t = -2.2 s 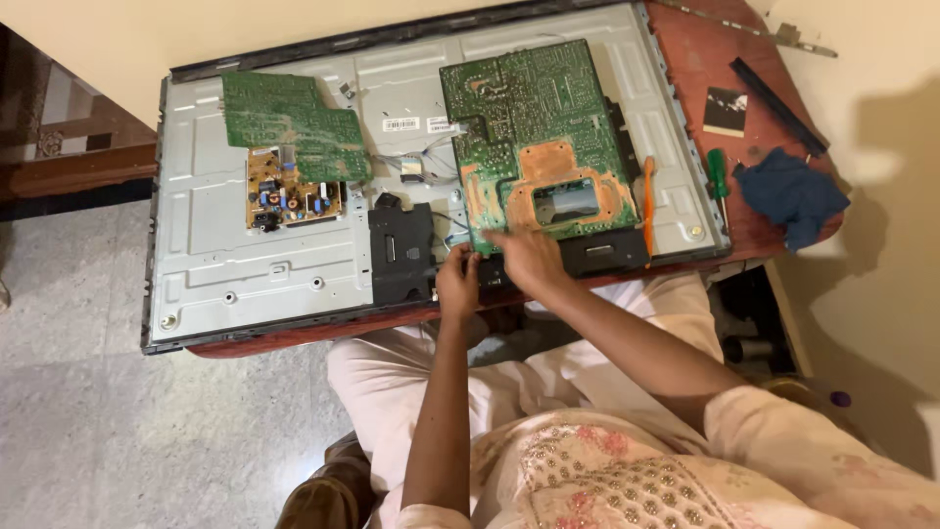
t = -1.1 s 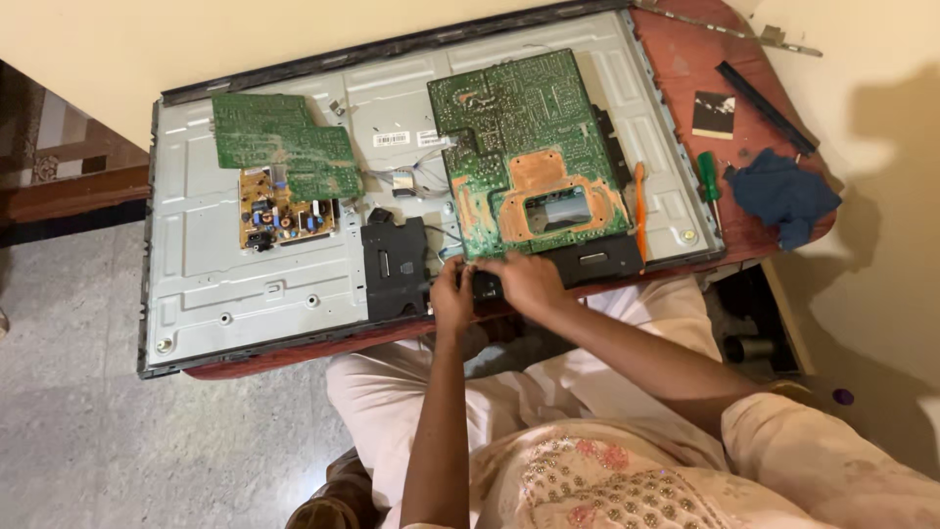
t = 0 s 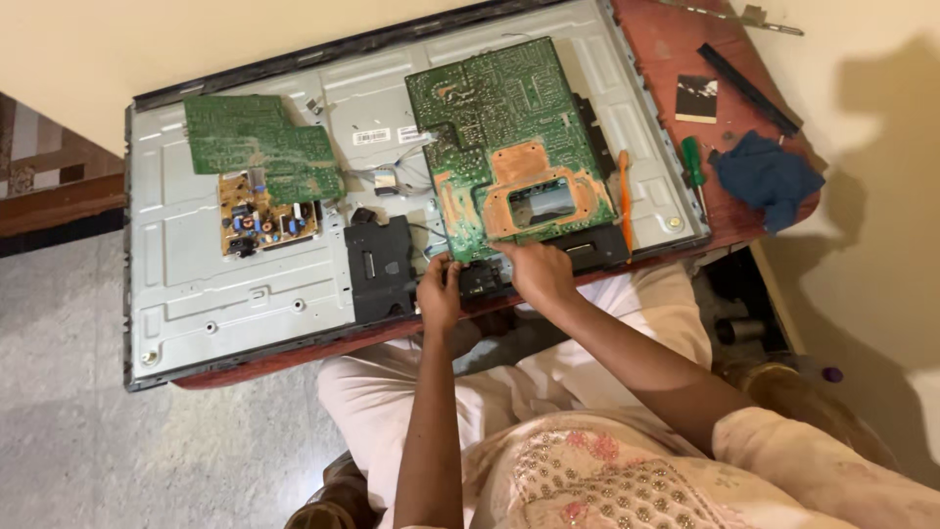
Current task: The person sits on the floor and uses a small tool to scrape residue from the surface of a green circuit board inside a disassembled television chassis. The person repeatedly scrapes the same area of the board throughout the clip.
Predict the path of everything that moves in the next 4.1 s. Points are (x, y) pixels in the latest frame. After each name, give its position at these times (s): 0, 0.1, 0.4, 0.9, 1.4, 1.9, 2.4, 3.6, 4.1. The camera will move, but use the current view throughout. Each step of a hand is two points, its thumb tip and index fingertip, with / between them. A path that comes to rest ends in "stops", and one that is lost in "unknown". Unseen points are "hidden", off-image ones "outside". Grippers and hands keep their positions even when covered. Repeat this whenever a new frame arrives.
small thin scraping tool: (493, 245) (493, 241) (490, 232) (497, 239) (496, 244) (492, 205) (486, 184) (517, 249) (513, 256)
right hand: (520, 257)/(496, 244) (519, 252)/(493, 239) (516, 245)/(491, 231) (519, 248)/(493, 236) (515, 251)/(495, 244) (500, 214)/(485, 205) (498, 196)/(482, 184) (495, 249)/(502, 242) (498, 254)/(497, 247)

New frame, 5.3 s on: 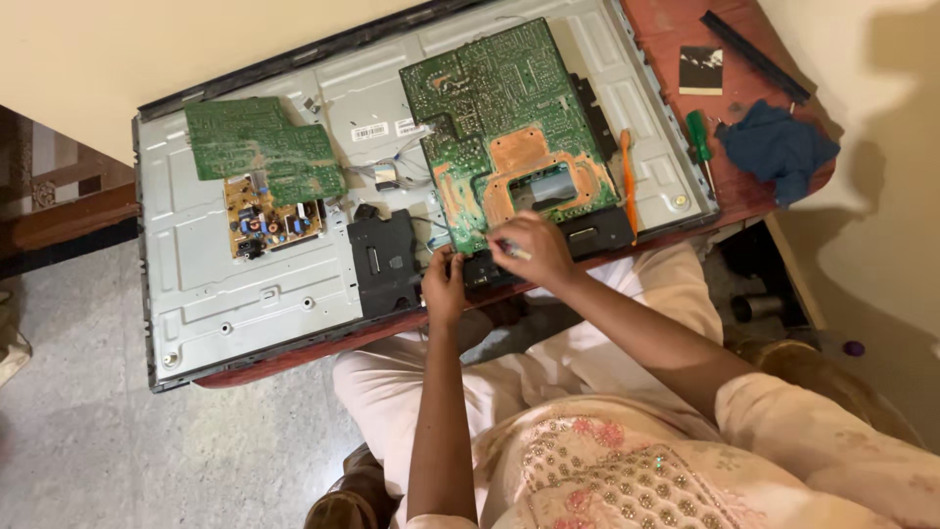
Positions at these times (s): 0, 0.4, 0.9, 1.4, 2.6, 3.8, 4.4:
small thin scraping tool: (513, 250) (512, 254) (515, 251) (523, 233) (509, 240) (519, 239) (521, 235)
right hand: (490, 246)/(493, 242) (494, 247)/(494, 241) (497, 250)/(497, 244) (503, 232)/(502, 226) (499, 241)/(498, 234) stops

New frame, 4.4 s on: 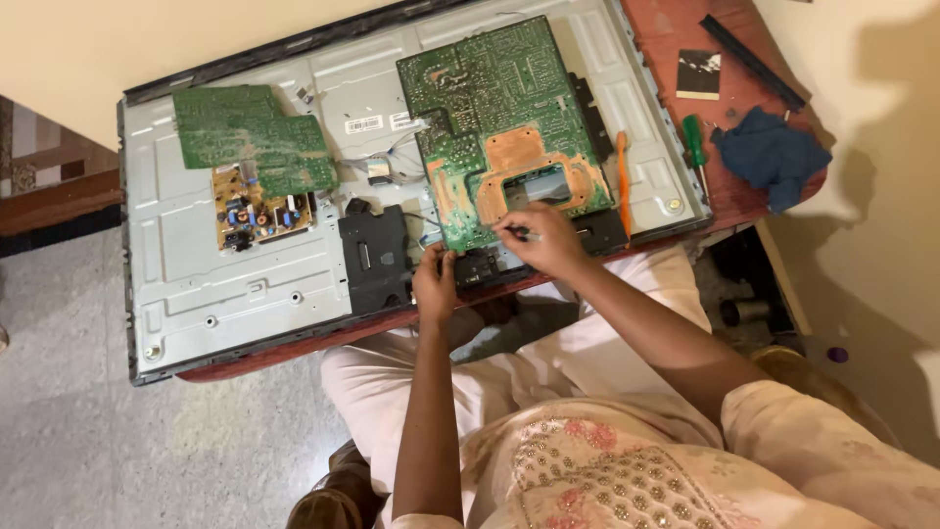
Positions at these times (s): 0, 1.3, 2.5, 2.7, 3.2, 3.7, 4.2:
small thin scraping tool: (517, 231) (484, 211) (463, 198) (467, 217) (462, 194) (472, 195) (489, 211)
right hand: (502, 236)/(501, 228) (476, 215)/(469, 208) (454, 199)/(446, 189) (462, 221)/(454, 210) (452, 195)/(448, 185) (462, 196)/(456, 193) (486, 250)/(477, 199)

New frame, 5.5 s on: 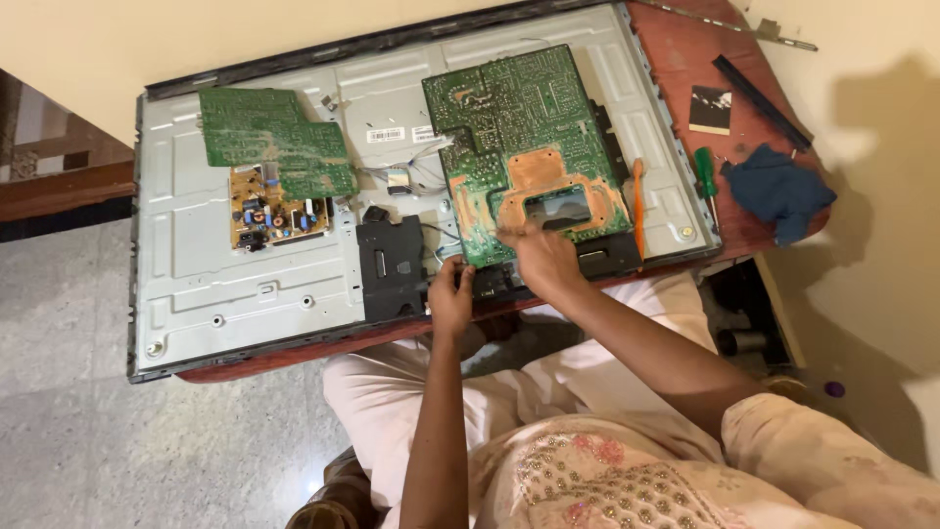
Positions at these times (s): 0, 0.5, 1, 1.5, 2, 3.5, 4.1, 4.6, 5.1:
small thin scraping tool: (504, 232) (501, 226) (498, 227) (493, 224) (489, 225) (488, 202) (499, 194) (497, 203) (497, 207)
right hand: (524, 245)/(496, 234) (521, 237)/(495, 227) (515, 238)/(492, 226) (517, 235)/(489, 222) (514, 234)/(487, 223) (499, 208)/(478, 196) (505, 204)/(493, 195) stops

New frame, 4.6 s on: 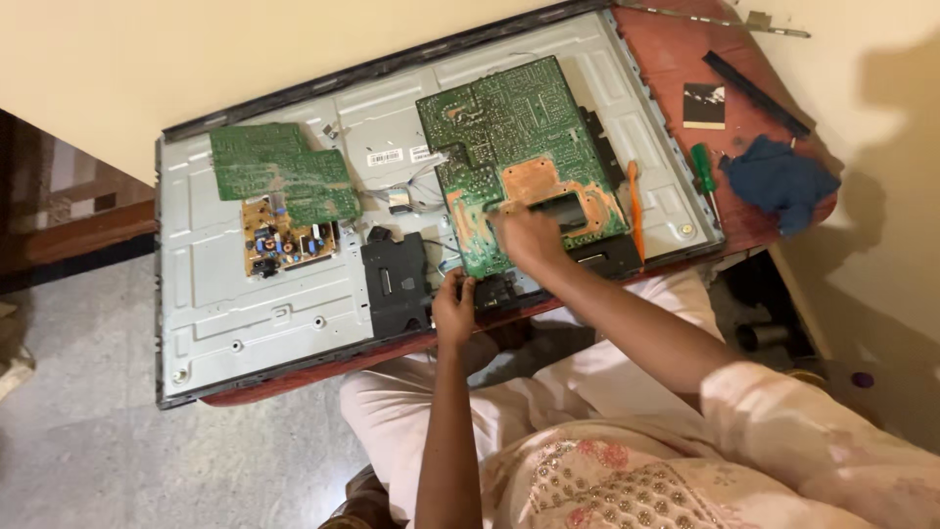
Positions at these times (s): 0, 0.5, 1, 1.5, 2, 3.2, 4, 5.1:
small thin scraping tool: (492, 215) (493, 219) (489, 215) (498, 223) (499, 202) (510, 200) (494, 208) (492, 209)
right hand: (506, 227)/(489, 215) (502, 221)/(490, 212) (501, 227)/(482, 222) (509, 227)/(495, 215) (505, 217)/(494, 207) (508, 214)/(501, 207) (505, 211)/(494, 202) (510, 208)/(504, 202)

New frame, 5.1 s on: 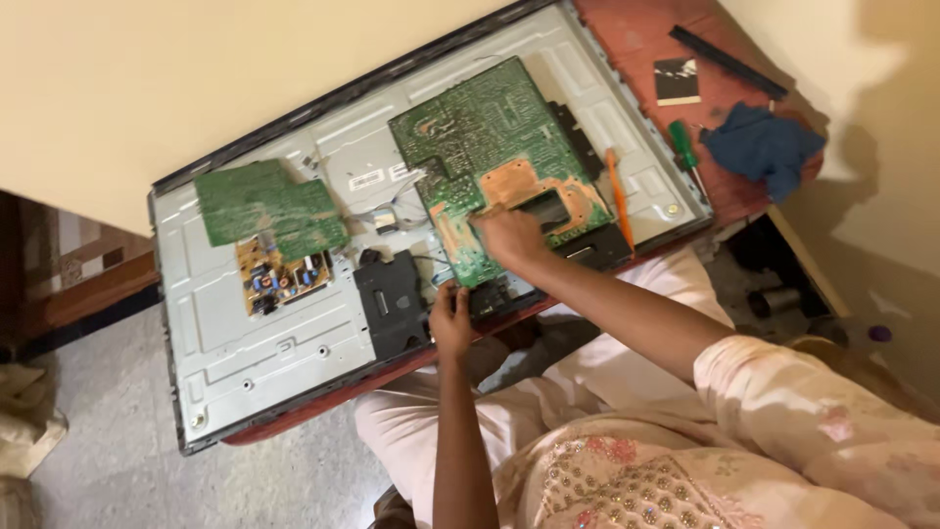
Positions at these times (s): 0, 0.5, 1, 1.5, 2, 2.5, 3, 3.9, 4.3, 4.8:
small thin scraping tool: (474, 219) (481, 213) (490, 203) (484, 213) (478, 218) (487, 207) (484, 213) (482, 217) (485, 209) (492, 201)

